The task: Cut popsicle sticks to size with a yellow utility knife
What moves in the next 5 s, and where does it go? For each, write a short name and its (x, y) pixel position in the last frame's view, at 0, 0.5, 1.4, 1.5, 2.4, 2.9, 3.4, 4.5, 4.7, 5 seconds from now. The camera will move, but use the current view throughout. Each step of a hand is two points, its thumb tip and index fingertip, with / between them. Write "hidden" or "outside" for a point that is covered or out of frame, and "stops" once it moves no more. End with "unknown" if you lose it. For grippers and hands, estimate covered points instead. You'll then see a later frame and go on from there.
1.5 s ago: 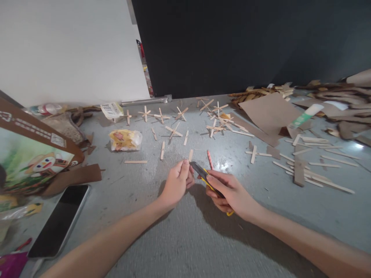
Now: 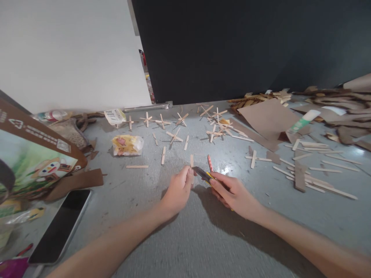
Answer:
yellow and black utility knife: (210, 179) (212, 181) (218, 176) (218, 177) (216, 178) (212, 188) (217, 173) (223, 170) stops
wooden popsicle stick: (192, 164) (193, 165) (202, 175) (202, 176) (202, 180) (202, 184) (204, 176) (194, 163) (199, 165) (205, 176)
left hand: (193, 168)/(195, 179) (194, 166)/(194, 180) (202, 174)/(198, 188) (202, 174)/(197, 189) (205, 175)/(199, 191) (205, 176)/(198, 192) (211, 182)/(204, 190) (197, 169)/(198, 172) (198, 170)/(201, 173) (202, 176)/(205, 183)
right hand: (208, 179)/(211, 191) (210, 178)/(212, 187) (206, 180)/(204, 176) (205, 180)/(203, 176) (204, 180)/(205, 182) (204, 186)/(202, 185) (205, 178)/(209, 185) (213, 173)/(217, 182) (213, 171)/(213, 170) (212, 171)/(213, 175)

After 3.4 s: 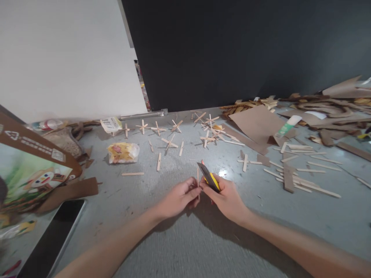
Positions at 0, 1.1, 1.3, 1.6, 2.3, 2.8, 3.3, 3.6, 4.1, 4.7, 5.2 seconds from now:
yellow and black utility knife: (210, 178) (216, 175) (217, 175) (217, 173) (206, 181) (204, 182) (204, 183) (205, 183) (204, 185) (203, 187) (206, 184)
wooden popsicle stick: (198, 181) (188, 169) (194, 171) (200, 181) (175, 170) (181, 169) (184, 170) (184, 169) stops
left hand: (204, 187)/(198, 195) (191, 175)/(193, 178) (192, 176)/(196, 179) (197, 182)/(200, 188) (186, 170)/(185, 176) (187, 172)/(186, 183) (188, 173)/(186, 185) (186, 173)/(184, 187) (185, 174)/(186, 185) (187, 173)/(186, 185) (187, 170)/(188, 174)
right hand: (199, 183)/(203, 190) (206, 178)/(211, 187) (206, 176)/(207, 175) (205, 177)/(208, 181) (201, 186)/(200, 178) (207, 187)/(196, 173) (206, 188)/(194, 173) (206, 188)/(195, 173) (205, 190)/(195, 174) (203, 191)/(193, 177) (203, 185)/(195, 175)

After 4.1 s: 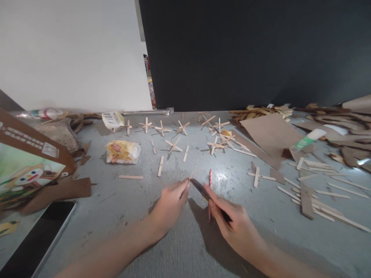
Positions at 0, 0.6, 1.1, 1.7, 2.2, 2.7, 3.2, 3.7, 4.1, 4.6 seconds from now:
yellow and black utility knife: (211, 200) (209, 202) (212, 197) (212, 195) (213, 200) (214, 194) (212, 195) (222, 191) (197, 176) (196, 176)
wooden popsicle stick: (190, 178) (189, 176) (189, 175) (190, 174) (188, 172) (188, 174) (188, 174) (193, 179) (188, 170) (189, 170)
left hand: (189, 184)/(189, 197) (191, 183)/(189, 196) (193, 181)/(192, 183) (193, 181)/(191, 183) (193, 179)/(190, 179) (194, 181)/(188, 184) (194, 182)/(187, 183) (197, 187)/(193, 184) (193, 185)/(191, 181) (191, 186)/(191, 180)
right hand: (212, 205)/(201, 185) (209, 207)/(199, 188) (210, 199)/(200, 185) (210, 195)/(199, 183) (212, 194)/(198, 183) (211, 196)/(199, 182) (210, 196)/(198, 183) (211, 191)/(209, 190) (190, 175)/(191, 177) (191, 177)/(189, 178)

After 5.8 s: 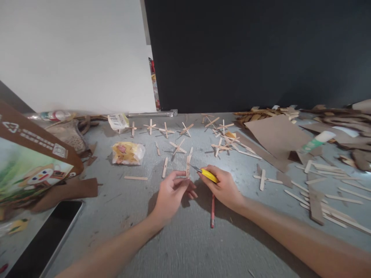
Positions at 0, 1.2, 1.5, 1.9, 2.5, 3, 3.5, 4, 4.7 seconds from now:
yellow and black utility knife: (208, 175) (204, 170) (202, 181) (204, 183) (201, 183) (199, 186) (198, 187) (194, 185) (197, 184)
wooden popsicle stick: (188, 169) (183, 167) (179, 166) stops
left hand: (193, 179)/(188, 178) (188, 174)/(185, 172) (185, 172)/(181, 171) (185, 173)/(180, 171) (184, 174)/(183, 174) (183, 174)/(180, 171) stops
right hand: (200, 174)/(200, 177) (204, 175)/(201, 170) (203, 184)/(194, 175) (204, 185)/(193, 175) (201, 185)/(191, 178) (197, 187)/(187, 182) (193, 184)/(186, 189) (196, 189)/(187, 184) (196, 186)/(188, 180)

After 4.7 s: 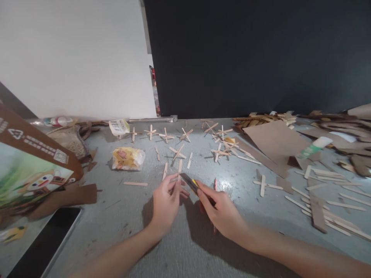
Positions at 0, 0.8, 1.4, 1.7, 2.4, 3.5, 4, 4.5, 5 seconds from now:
yellow and black utility knife: (198, 190) (202, 191) (204, 179) (205, 178) (206, 179) (203, 186) (201, 187) (201, 187) (203, 184)
wooden popsicle stick: (179, 171) (178, 169) (190, 189) (190, 188) (191, 188) (179, 171) stops
left hand: (183, 178)/(181, 177) (183, 176)/(179, 174) (199, 190)/(194, 193) (199, 189)/(193, 193) (200, 189)/(194, 191) (183, 177)/(179, 175) stops
right hand: (196, 192)/(188, 186) (198, 182)/(193, 191) (193, 186)/(196, 187) (198, 181)/(203, 190) (197, 182)/(203, 192) (203, 187)/(192, 179) (201, 188)/(192, 180) (199, 189)/(188, 188) (202, 185)/(193, 178)

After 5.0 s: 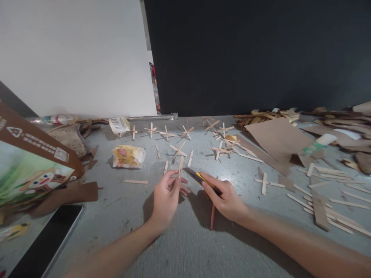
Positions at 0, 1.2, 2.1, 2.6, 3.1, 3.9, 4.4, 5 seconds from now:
yellow and black utility knife: (204, 181) (216, 183) (203, 189) (203, 188) (203, 189) (204, 194) (206, 201) (210, 174)
red patterned pencil: (213, 212) (213, 211) (217, 166) stops
right hand: (203, 183)/(194, 176) (210, 165)/(207, 178) (198, 189)/(188, 178) (199, 189)/(189, 179) (198, 189)/(189, 179) (197, 192)/(187, 184) (197, 189)/(186, 186) (208, 176)/(201, 168)

